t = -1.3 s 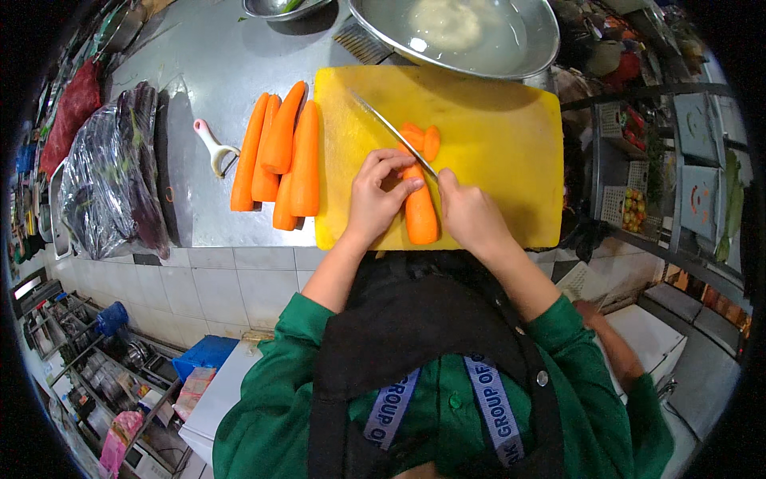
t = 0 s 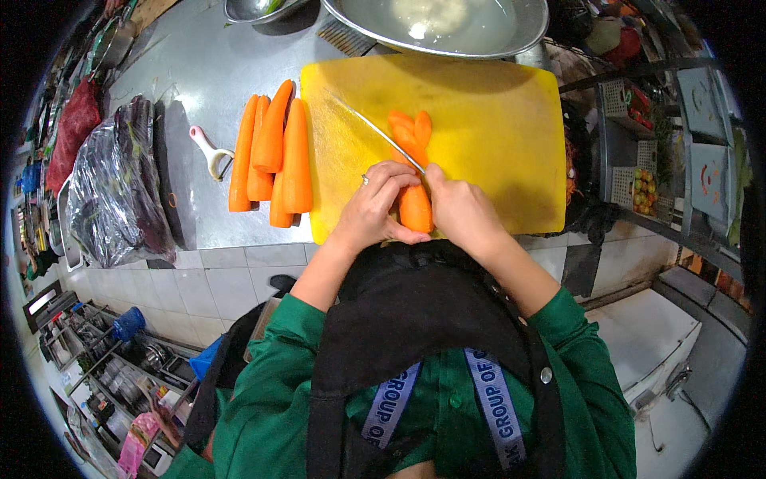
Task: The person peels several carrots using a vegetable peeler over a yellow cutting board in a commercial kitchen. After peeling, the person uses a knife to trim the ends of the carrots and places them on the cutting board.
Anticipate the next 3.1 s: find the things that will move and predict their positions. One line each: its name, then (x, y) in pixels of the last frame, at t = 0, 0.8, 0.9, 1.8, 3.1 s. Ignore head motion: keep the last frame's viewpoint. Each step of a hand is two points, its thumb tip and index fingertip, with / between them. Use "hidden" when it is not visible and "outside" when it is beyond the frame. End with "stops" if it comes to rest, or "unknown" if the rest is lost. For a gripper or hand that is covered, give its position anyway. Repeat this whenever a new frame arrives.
white-handled kitchen knife: (403, 153) (423, 190) (407, 176) (408, 169) (487, 120)
thick peeled carrot: (414, 205) (416, 212) (415, 213) (417, 214) (370, 177)
left hand: (426, 232)/(415, 180) (426, 235)/(416, 194) (427, 234)/(416, 194) (427, 232)/(417, 205) (380, 176)/(367, 163)
right hand: (439, 193)/(441, 186) (465, 234)/(468, 225) (447, 217)/(451, 207) (460, 219)/(427, 181) (453, 181)/(442, 130)

